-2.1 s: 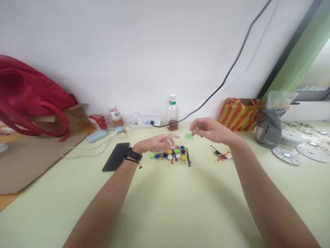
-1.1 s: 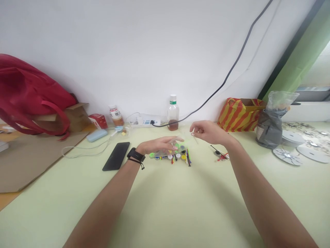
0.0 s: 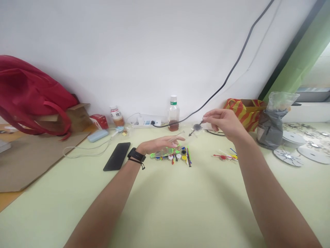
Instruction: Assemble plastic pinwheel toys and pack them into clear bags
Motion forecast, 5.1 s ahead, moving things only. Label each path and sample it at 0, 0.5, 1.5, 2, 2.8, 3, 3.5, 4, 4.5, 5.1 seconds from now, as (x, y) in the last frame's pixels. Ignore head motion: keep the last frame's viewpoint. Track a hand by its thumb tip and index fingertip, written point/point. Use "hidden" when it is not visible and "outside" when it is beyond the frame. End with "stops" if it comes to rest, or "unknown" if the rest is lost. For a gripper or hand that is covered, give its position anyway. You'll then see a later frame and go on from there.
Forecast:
clear plastic bag: (166, 151) (167, 149) (184, 162) (183, 161) (180, 160) (181, 161) (180, 160) (182, 165) (181, 164) (182, 161)
green pinwheel toy: (166, 153) (169, 149) (181, 166) (176, 167) (176, 167) (176, 167) (174, 165) (180, 170) stops
black pinwheel toy: (197, 127) (180, 137) (180, 159) (176, 162) (176, 163) (176, 163) (173, 161) (187, 169) stops
red pinwheel toy: (223, 157) (223, 157) (223, 157) (228, 157) (193, 139) (196, 146) (188, 165) hidden hidden hidden
white pinwheel toy: hidden hidden (230, 157) (230, 157) (230, 157) (230, 157) (230, 157) (222, 149) (212, 125) (190, 141)
left hand: (179, 146)/(186, 141) (178, 144)/(187, 135) (183, 153)/(188, 156) (183, 167)/(181, 157) (186, 172)/(182, 160) (185, 171)/(182, 160) (182, 168)/(180, 157) (187, 178)/(184, 160) (186, 178)/(185, 160) (188, 175)/(185, 162)
right hand: (203, 119)/(205, 119) (182, 128)/(187, 130) (219, 153)/(216, 150) (220, 160)/(215, 157) (198, 136)/(195, 135) (199, 141)/(196, 143) (220, 149)/(219, 146) (217, 144)/(217, 142) (222, 119)/(223, 119) (198, 140)/(194, 142)

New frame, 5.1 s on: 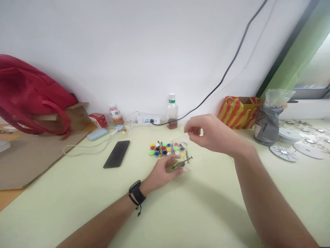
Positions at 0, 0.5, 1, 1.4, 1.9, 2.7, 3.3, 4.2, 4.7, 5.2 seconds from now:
clear plastic bag: (178, 158) (178, 158) (179, 158) (174, 156) (177, 158) (175, 157) (175, 160) (175, 168) (177, 174) (183, 174)
black pinwheel toy: (182, 164) (182, 163) (184, 161) (179, 162) (181, 164) (179, 163) (180, 164) (179, 171) (181, 177) (187, 176)
white pinwheel toy: (183, 136) (183, 143) (179, 158) (172, 163) (173, 165) (172, 164) (172, 166) (171, 176) (172, 178) (178, 180)
yellow and blue pinwheel toys: (232, 152) (232, 152) (232, 152) (232, 152) (231, 150) (174, 136) (177, 159) (173, 166) (176, 170) (181, 173)
left hand: (184, 171)/(182, 159) (182, 168)/(181, 159) (185, 175)/(182, 159) (182, 171)/(181, 158) (182, 171)/(180, 157) (182, 168)/(179, 157) (184, 172)/(181, 159) (180, 164)/(182, 159) (174, 158)/(174, 159) (171, 164)/(173, 160)
right hand: (192, 136)/(189, 138) (193, 139)/(191, 143) (186, 145)/(186, 149) (221, 138)/(223, 134) (225, 148)/(224, 145) (177, 132)/(175, 131) (178, 149)/(186, 155) (184, 156)/(183, 143) (181, 163)/(182, 156) (184, 159)/(185, 158)

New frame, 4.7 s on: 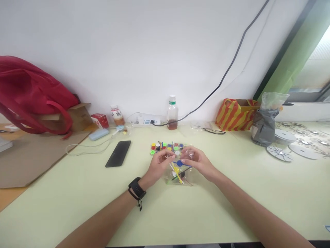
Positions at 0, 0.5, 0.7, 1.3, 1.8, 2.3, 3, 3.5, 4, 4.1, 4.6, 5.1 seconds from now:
red pinwheel toy: hidden (194, 180) (188, 190) (186, 190) (187, 189) (187, 183) (187, 183) (187, 180) (187, 181) (188, 181) (185, 177) (187, 180)
yellow and blue pinwheel toys: (178, 167) (183, 169) (179, 174) (176, 174) (177, 173) (178, 169) (178, 168) (178, 166) stops
left hand: (176, 157)/(176, 158) (173, 162)/(175, 158) (177, 163)/(176, 159) (173, 160)/(170, 159) (173, 154)/(172, 152) (169, 151)/(171, 151) (172, 154)/(172, 151) (171, 153)/(171, 150) (173, 155)/(172, 152) (173, 155)/(171, 152) (170, 153)/(170, 151) (172, 155)/(171, 153)
right hand: (182, 161)/(183, 155) (185, 157)/(186, 156) (182, 157)/(183, 158) (185, 156)/(184, 155) (186, 155)/(184, 153) (190, 151)/(184, 153) (186, 154)/(185, 151) (190, 151)/(186, 153) (186, 154)/(185, 152) stops

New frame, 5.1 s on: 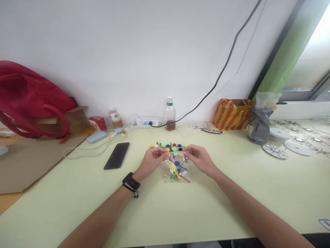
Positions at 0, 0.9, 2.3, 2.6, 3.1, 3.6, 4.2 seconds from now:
clear plastic bag: (176, 169) (177, 167) (178, 173) (178, 177) (180, 183) (201, 181) (217, 143)
red pinwheel toy: (185, 179) (184, 176) (187, 183) (187, 188) (190, 194) (212, 190) hidden
yellow and blue pinwheel toys: (175, 165) (175, 164) (177, 169) (177, 173) (180, 179) (200, 178) hidden
left hand: (170, 155)/(169, 154) (171, 155)/(171, 153) (174, 160)/(174, 161) (176, 164)/(176, 165) (178, 170)/(176, 170) (181, 176)/(177, 180) (177, 167)/(179, 165)
right hand: (183, 153)/(182, 153) (184, 153)/(182, 153) (181, 159)/(180, 162) (180, 162)/(180, 166) (184, 169)/(185, 173) (202, 169)/(203, 169) (214, 145)/(214, 145)

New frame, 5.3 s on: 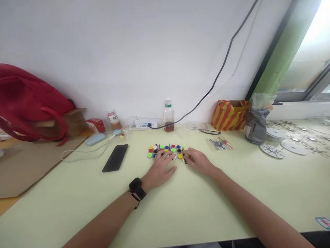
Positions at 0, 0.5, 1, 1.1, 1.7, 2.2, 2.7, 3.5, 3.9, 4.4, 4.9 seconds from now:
white plastic disc: (175, 156) (175, 156) (175, 156) (175, 156) (175, 156) (174, 156) (175, 160) (177, 166) stops
white plastic stick: hidden hidden hidden hidden (184, 158) (190, 159) (197, 160) (198, 160) (194, 152) (190, 154) (190, 154)
left hand: (175, 168)/(178, 155) (175, 168)/(178, 156) (175, 168)/(178, 156) (175, 168)/(178, 156) (175, 169)/(179, 158) (174, 160)/(176, 160) (178, 163)/(175, 156) (180, 170)/(179, 166) stops
right hand: (186, 157)/(181, 155) (185, 159)/(179, 156) (186, 157)/(183, 156) (187, 157)/(183, 155) (188, 156)/(184, 158) (186, 155)/(184, 157) (191, 145)/(190, 146) (198, 165)/(200, 167) (193, 153)/(193, 153) (192, 155)/(187, 153) (193, 155)/(187, 150)

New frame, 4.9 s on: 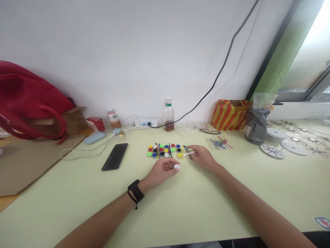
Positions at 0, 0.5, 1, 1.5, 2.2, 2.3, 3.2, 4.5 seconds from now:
white plastic stick: (190, 154) (194, 152) (185, 160) (189, 153) (170, 164) (173, 165) (179, 169) (178, 168)
left hand: (180, 170)/(180, 166) (180, 171)/(180, 166) (180, 171)/(180, 167) (180, 170)/(179, 165) (177, 165)/(178, 161) (177, 167)/(178, 162) (177, 165)/(176, 161) (175, 164)/(175, 160)
right hand: (193, 154)/(187, 150) (196, 154)/(193, 153) (190, 162)/(181, 159) (190, 156)/(191, 157) (182, 165)/(178, 163) (182, 164)/(180, 162) (186, 157)/(181, 152) (183, 163)/(180, 148)

